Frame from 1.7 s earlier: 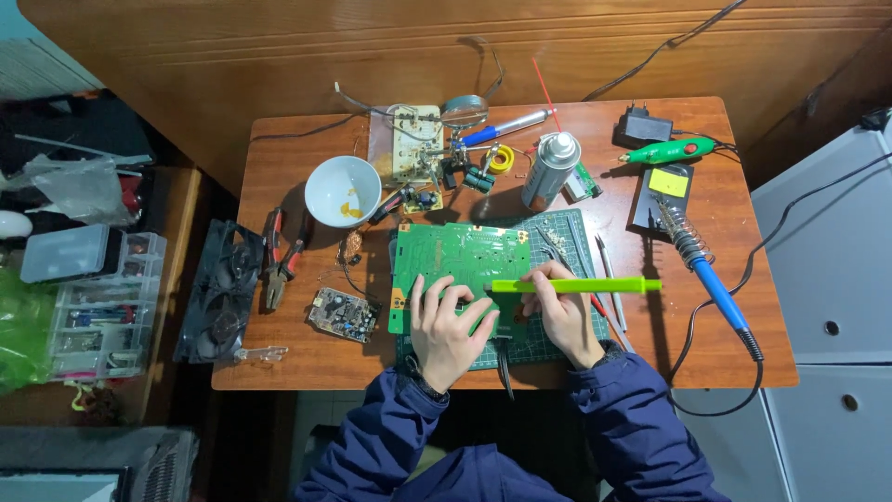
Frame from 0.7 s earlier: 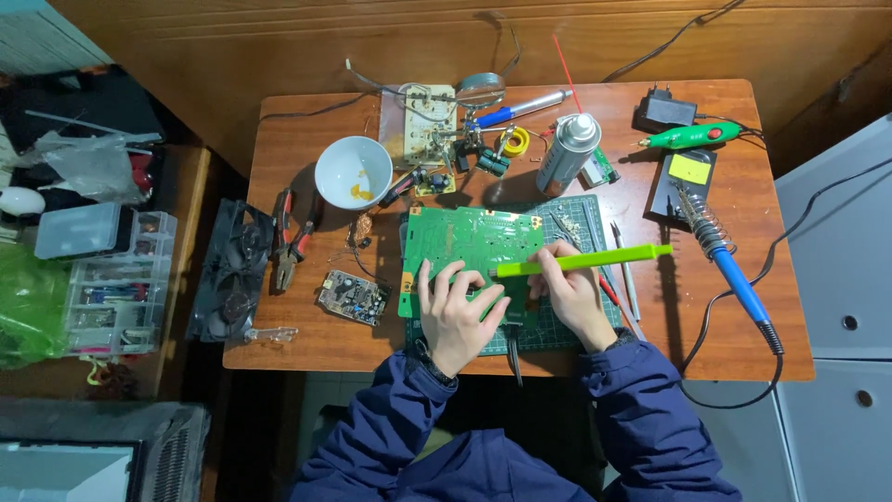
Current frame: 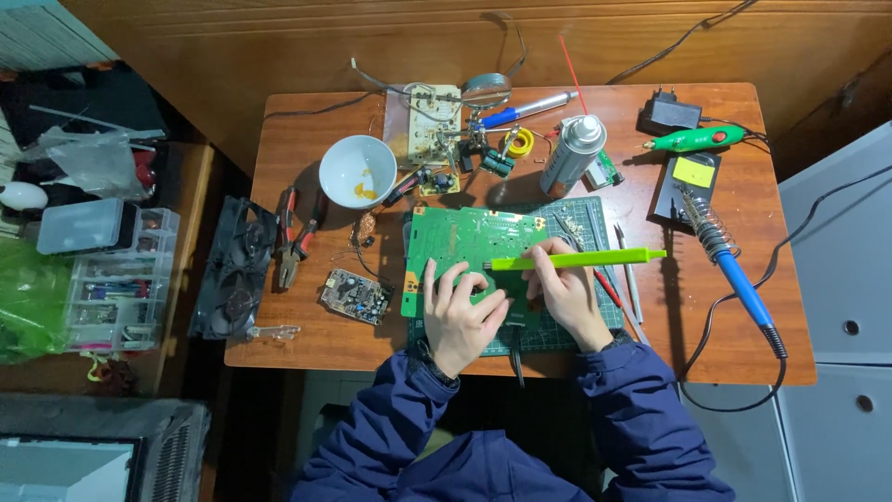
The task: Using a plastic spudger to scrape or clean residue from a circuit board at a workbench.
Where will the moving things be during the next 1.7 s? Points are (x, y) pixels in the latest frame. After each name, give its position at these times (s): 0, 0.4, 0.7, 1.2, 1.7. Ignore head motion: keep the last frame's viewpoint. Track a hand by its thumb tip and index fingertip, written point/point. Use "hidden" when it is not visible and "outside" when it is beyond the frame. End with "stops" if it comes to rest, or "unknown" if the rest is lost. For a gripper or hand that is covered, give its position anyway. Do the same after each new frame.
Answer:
left hand: (506, 296)/(500, 297) (503, 296)/(496, 300) (502, 296)/(493, 301) (505, 297)/(487, 310) (505, 297)/(483, 313)

